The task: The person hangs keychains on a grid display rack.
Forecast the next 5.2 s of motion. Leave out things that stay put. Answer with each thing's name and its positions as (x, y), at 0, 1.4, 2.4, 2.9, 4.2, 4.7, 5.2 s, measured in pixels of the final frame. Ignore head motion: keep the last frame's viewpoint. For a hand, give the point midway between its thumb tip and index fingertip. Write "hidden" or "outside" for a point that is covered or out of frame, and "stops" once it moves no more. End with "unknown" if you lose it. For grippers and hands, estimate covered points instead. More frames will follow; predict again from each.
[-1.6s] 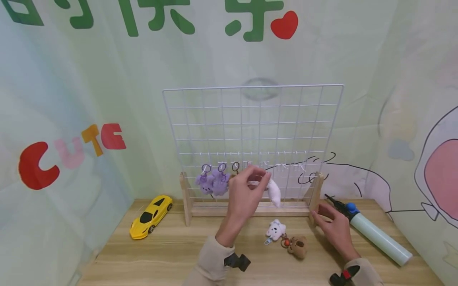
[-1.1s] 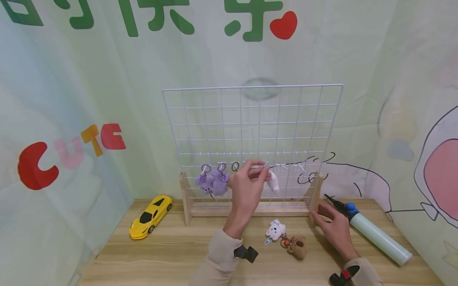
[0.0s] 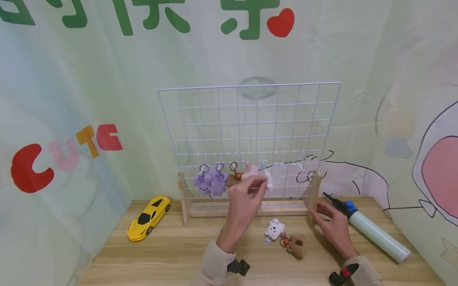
white plush keychain: (275, 230) (275, 229) (274, 230) (268, 227) (285, 208) (285, 197) (290, 188)
left hand: (258, 182) (258, 241) (257, 232) (257, 219) (274, 195) (274, 181) (276, 172)

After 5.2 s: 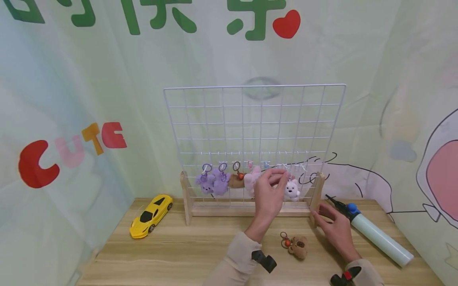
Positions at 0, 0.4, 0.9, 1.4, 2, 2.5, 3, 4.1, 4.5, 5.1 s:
white plush keychain: (292, 189) (291, 190) (282, 179) stops
left hand: (279, 172) (279, 173) (278, 184) (279, 235) (277, 241) (276, 248) (276, 247) (276, 241) (279, 242) (275, 233)

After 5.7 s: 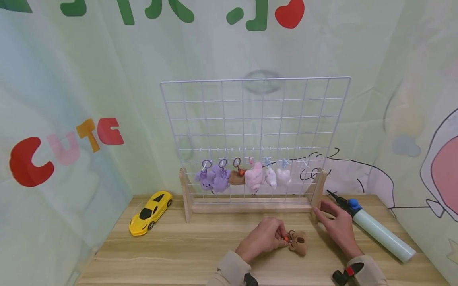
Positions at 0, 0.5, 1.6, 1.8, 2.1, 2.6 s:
brown capybara plush keychain: (298, 243) (298, 243) (295, 223) (297, 210) (306, 202) (310, 195)
left hand: (277, 240) (276, 238) (285, 202) (288, 192) (294, 179) (297, 169)

